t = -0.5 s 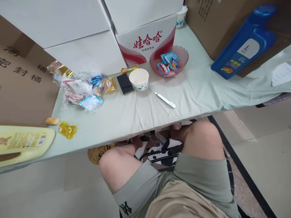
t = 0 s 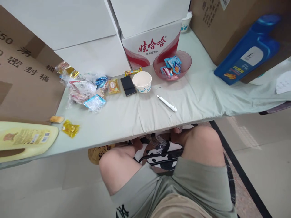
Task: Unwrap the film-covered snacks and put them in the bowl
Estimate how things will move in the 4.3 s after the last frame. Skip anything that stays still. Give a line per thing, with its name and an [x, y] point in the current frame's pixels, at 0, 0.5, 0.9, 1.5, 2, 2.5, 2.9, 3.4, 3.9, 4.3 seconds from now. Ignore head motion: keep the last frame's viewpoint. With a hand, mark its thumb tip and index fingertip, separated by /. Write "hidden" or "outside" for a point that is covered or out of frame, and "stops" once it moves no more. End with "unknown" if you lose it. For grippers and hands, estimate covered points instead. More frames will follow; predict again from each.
blue snack packet: [95, 102] [95, 102] [95, 102] [98, 103] [137, 106] [141, 108] [137, 108] [142, 106] [133, 106] [148, 112]
clear plastic film: [95, 104] [95, 104] [95, 104] [99, 105] [138, 108] [144, 113] [139, 109] [144, 107] [135, 106] [149, 112]
white utility knife: [167, 104] [167, 104] [167, 104] [167, 104] [167, 104] [167, 104] [165, 103] [151, 107] [164, 102] [164, 103]

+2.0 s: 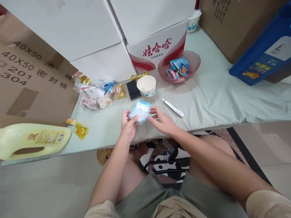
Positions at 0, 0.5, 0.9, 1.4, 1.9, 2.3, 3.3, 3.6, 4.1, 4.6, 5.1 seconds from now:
blue snack packet: [140, 111] [144, 113] [140, 113] [145, 111] [136, 111] [152, 117] [156, 117] [160, 115] [159, 116] [161, 121] [161, 120]
clear plastic film: [141, 113] [147, 118] [142, 114] [148, 112] [138, 111] [153, 117] [148, 118] [145, 116] [148, 117] [149, 123] [151, 130]
white utility knife: [173, 108] [173, 108] [171, 107] [155, 112] [169, 106] [169, 108] [170, 109] stops
left hand: [137, 116]/[129, 113] [146, 115]/[143, 110] [143, 118]/[137, 110] [150, 117]/[141, 108] [139, 115]/[128, 107] [150, 119]/[147, 112] [141, 114]/[140, 113] [134, 113]/[133, 110] [142, 124]/[142, 125] [140, 122]/[139, 112] [150, 120]/[149, 124]
right hand: [147, 119]/[148, 113] [153, 113]/[151, 109] [175, 110]/[175, 109] [160, 115]/[159, 118] [172, 110]/[170, 110] [170, 112]/[166, 106] [177, 111]/[172, 110] [175, 109]/[170, 103] [169, 121]/[166, 113] [165, 135]/[166, 137] [169, 118]/[167, 117]

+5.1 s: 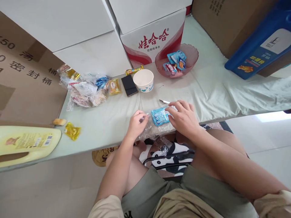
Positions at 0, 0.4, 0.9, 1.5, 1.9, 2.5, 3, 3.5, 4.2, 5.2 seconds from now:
blue snack packet: [161, 116] [161, 116] [165, 112] [183, 98] [178, 57] stops
clear plastic film: [151, 126] [152, 127] [154, 124] [157, 118] [160, 119] [158, 122] [159, 117] [157, 116] [162, 109] [157, 113]
left hand: [150, 116]/[149, 120] [142, 110]/[148, 112] [144, 108]/[154, 106] [140, 108]/[141, 112] [140, 106]/[141, 110] [142, 108]/[139, 109] [140, 106]/[137, 109] [130, 100]/[134, 106] [141, 107]/[137, 108] [129, 107]/[129, 106]
right hand: [170, 113]/[166, 112] [159, 122]/[162, 114] [164, 119]/[163, 108] [182, 96]/[183, 99] [191, 61]/[194, 61] [175, 103]/[178, 106] [182, 99]/[181, 92] [183, 93]/[182, 94] [182, 98]/[188, 85] [187, 104]/[182, 97]

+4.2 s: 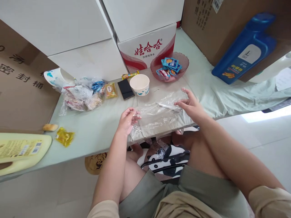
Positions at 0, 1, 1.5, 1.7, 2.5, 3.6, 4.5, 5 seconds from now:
clear plastic film: [158, 111] [153, 115] [155, 115] [156, 117] [156, 118] [174, 145] [153, 107] [155, 105]
left hand: [138, 109]/[134, 110] [126, 109]/[126, 109] [132, 116]/[130, 119] [124, 116]/[124, 121] [129, 110]/[128, 114] [151, 117]/[147, 119] [142, 114]/[153, 113] [148, 115]/[149, 109]
right hand: [177, 100]/[181, 89] [181, 106]/[176, 100] [179, 103]/[178, 103] [179, 103]/[181, 109] [175, 105]/[178, 102] [180, 102]/[172, 105] [162, 113]/[160, 111] [166, 111]/[161, 102]

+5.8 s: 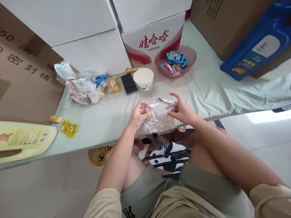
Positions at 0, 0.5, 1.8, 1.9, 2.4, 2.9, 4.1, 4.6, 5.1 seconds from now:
clear plastic film: [159, 116] [159, 110] [158, 109] [159, 107] [159, 109] [161, 116] hidden hidden hidden
left hand: [153, 112]/[148, 106] [152, 110]/[150, 105] [150, 111]/[144, 102] [148, 111]/[143, 101] [163, 113]/[159, 109] [156, 114]/[156, 110] unknown
right hand: [167, 114]/[167, 96] [165, 109]/[169, 109] [167, 108]/[168, 105] [169, 108]/[169, 106] [164, 107]/[160, 104] [165, 110]/[160, 109] [161, 109]/[157, 96] [165, 108]/[155, 101] [162, 109]/[153, 103]

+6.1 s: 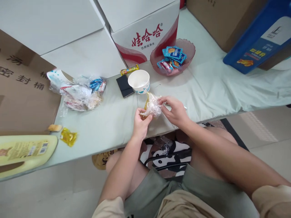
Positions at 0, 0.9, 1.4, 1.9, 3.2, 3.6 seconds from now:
white utility knife: [185, 108] [165, 104] [163, 101] [152, 114] [171, 108] [171, 108]
yellow snack packet in clear film: [151, 105] [143, 110] [137, 107] [135, 106] [150, 112] [150, 114]
left hand: [154, 113]/[143, 113] [148, 115]/[139, 106] [147, 113]/[133, 105] [144, 112]/[129, 105] [129, 111]/[127, 108] [127, 113]/[129, 120]
right hand: [160, 107]/[157, 105] [169, 106]/[166, 98] [166, 104]/[165, 108] [157, 116]/[161, 121] [169, 110]/[164, 101] [164, 119]/[155, 116]

